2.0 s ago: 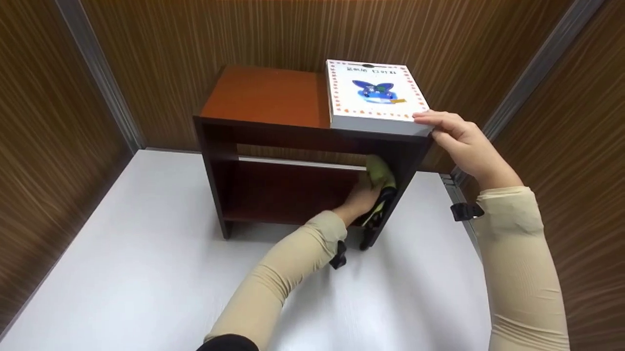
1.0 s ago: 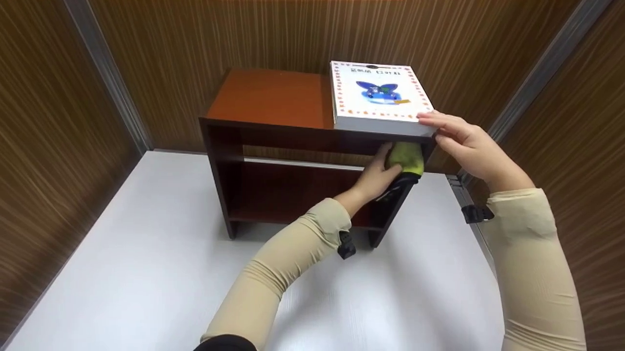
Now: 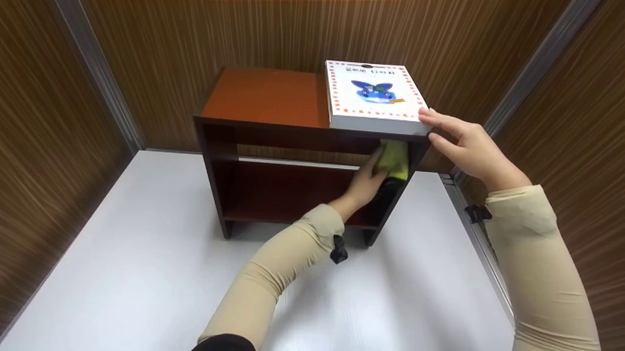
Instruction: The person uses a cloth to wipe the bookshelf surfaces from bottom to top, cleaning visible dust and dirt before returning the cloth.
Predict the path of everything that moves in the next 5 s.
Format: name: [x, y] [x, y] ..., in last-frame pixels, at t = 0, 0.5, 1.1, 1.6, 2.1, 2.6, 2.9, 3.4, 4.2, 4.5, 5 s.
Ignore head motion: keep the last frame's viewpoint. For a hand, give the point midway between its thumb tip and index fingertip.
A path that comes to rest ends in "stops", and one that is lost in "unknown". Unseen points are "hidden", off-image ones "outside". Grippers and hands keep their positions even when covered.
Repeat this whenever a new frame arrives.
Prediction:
yellow-green cloth with black trim: [394, 165] [391, 164] [375, 186] [397, 165] [406, 159] [390, 174] [380, 186] [384, 180] [396, 151] [387, 157] [374, 183]
left hand: [389, 155] [393, 160] [382, 187] [400, 159] [408, 149] [397, 171] [388, 185] [391, 178] [406, 140] [395, 151] [383, 179]

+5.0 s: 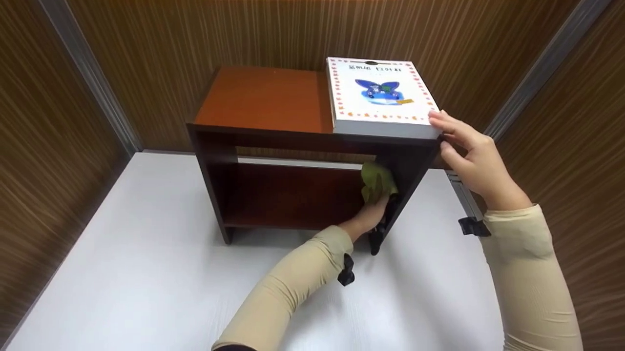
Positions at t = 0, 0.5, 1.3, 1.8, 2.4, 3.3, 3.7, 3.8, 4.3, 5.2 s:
yellow-green cloth with black trim: [379, 185] [392, 185] [412, 158] [392, 176] [386, 189] [416, 162] [409, 165] [399, 171] [382, 190] [394, 183]
left hand: [389, 181] [403, 181] [419, 146] [402, 173] [394, 184] [423, 146] [415, 156] [408, 165] [390, 188] [401, 178]

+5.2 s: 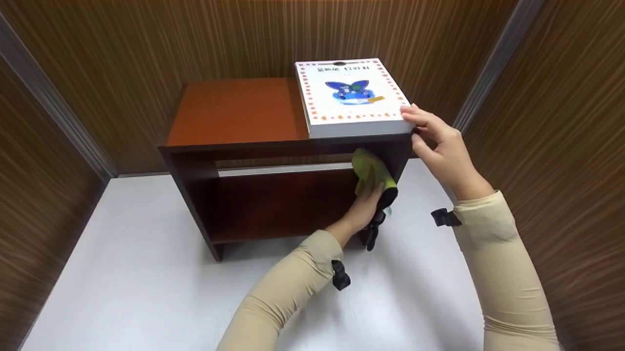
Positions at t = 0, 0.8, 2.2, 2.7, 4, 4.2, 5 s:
yellow-green cloth with black trim: [376, 179] [392, 155] [369, 179] [387, 157] [370, 192] [375, 198] [305, 188]
left hand: [383, 173] [392, 140] [377, 174] [392, 143] [376, 185] [378, 189] [317, 193]

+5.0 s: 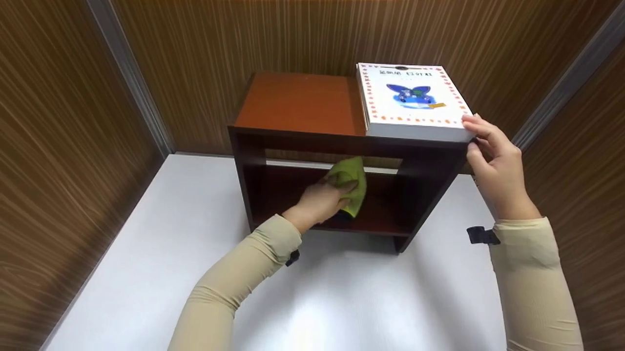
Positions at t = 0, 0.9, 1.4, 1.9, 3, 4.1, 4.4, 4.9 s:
yellow-green cloth with black trim: [350, 185] [333, 202] [320, 205] [320, 205] [318, 189] [253, 154] [262, 155] [264, 188]
left hand: [361, 192] [338, 194] [265, 121] [251, 106] stops
right hand: [472, 132] [473, 132] [471, 133] [406, 164] [312, 187] [253, 145] [254, 161] [260, 196]

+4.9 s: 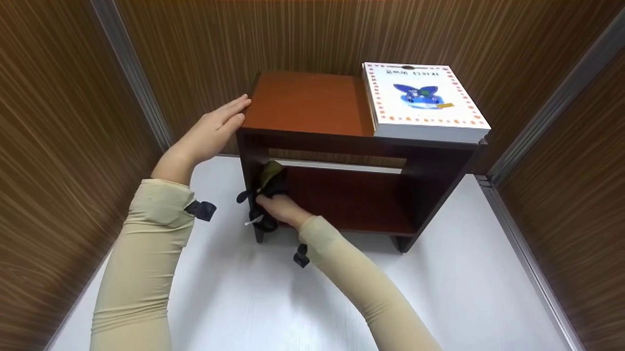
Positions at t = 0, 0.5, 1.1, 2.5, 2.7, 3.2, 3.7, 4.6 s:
yellow-green cloth with black trim: [268, 189] [267, 177] [261, 161] [249, 164] [249, 162] [261, 163] [264, 180] [241, 176]
right hand: [264, 197] [274, 173] [270, 138] [258, 136] [256, 135] [268, 144] [271, 165] [250, 154]

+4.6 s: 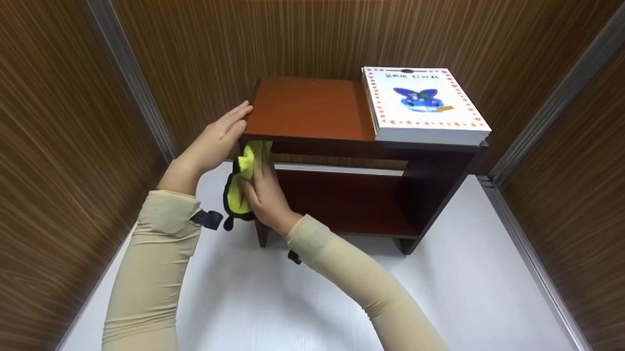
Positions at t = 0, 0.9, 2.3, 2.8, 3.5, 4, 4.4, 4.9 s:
yellow-green cloth with black trim: [244, 182] [253, 203] hidden [256, 198] [246, 176] [259, 204] [257, 196] [243, 174]
right hand: [252, 160] [259, 196] unknown

